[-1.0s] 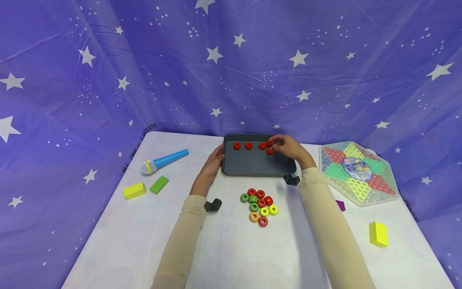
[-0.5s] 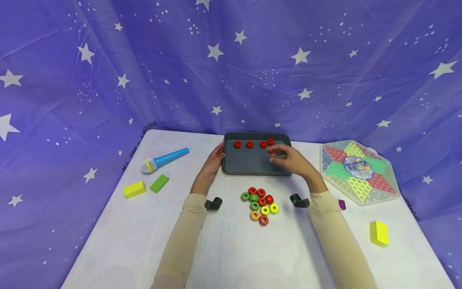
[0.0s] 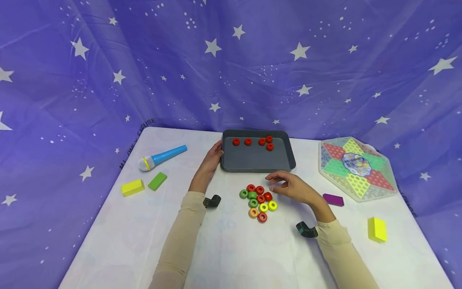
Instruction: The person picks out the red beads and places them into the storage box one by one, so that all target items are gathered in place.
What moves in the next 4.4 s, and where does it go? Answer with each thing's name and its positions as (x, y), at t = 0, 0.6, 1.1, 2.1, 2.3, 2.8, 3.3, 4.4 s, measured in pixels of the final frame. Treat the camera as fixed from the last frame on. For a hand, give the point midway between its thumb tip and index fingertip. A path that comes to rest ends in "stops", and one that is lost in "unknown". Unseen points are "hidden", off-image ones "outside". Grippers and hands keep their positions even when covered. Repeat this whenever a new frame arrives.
red bead: (268, 196) (268, 195) (266, 193) (263, 155) (259, 151) (256, 147) stops
right hand: (271, 186) (270, 199) (268, 197) (264, 157) (259, 153) (257, 148) (257, 146) (255, 141)

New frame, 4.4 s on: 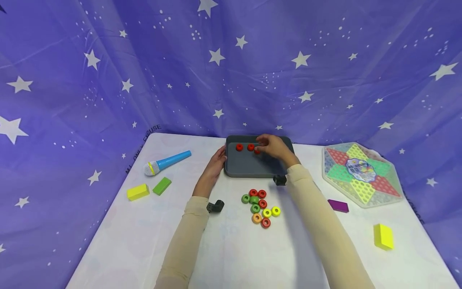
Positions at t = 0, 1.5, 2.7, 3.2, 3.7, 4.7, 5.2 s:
red bead: (262, 193) (261, 193) (255, 162) (253, 159) (250, 153) stops
right hand: (258, 145) (263, 195) (256, 164) (254, 159) (251, 152) (249, 151) (253, 147)

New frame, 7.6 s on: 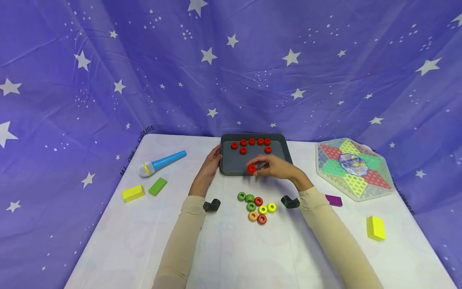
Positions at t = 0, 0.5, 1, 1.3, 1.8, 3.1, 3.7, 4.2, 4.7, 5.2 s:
red bead: (252, 169) (255, 156) (257, 152) (254, 150) stops
red bead: (258, 201) (258, 201) (258, 201) (258, 201) (258, 201) (258, 201) (258, 201) (258, 200) (258, 197) (259, 188)
right hand: (253, 172) (257, 158) (259, 153) (256, 151) (255, 150) (254, 164) (259, 183) (260, 201) (258, 201) (260, 192)

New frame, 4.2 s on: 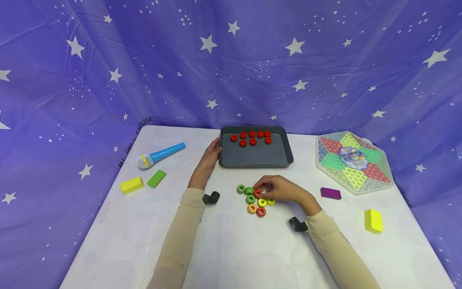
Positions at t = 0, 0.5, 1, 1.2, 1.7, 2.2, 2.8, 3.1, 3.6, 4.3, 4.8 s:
red bead: (258, 193) (258, 190) (259, 182) (262, 170) (266, 149) (266, 145) (261, 145) stops
right hand: (259, 195) (258, 194) (260, 186) (263, 173) (266, 151) (267, 146) (263, 147) (263, 147) (263, 147) (266, 146) (273, 174)

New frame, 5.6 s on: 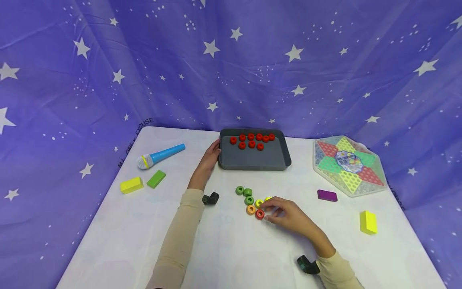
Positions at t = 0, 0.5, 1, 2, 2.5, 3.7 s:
red bead: (260, 214) (259, 216) (258, 207) (233, 150) (230, 147) (228, 148)
right hand: (266, 217) (259, 220) (259, 211) (232, 151) stops

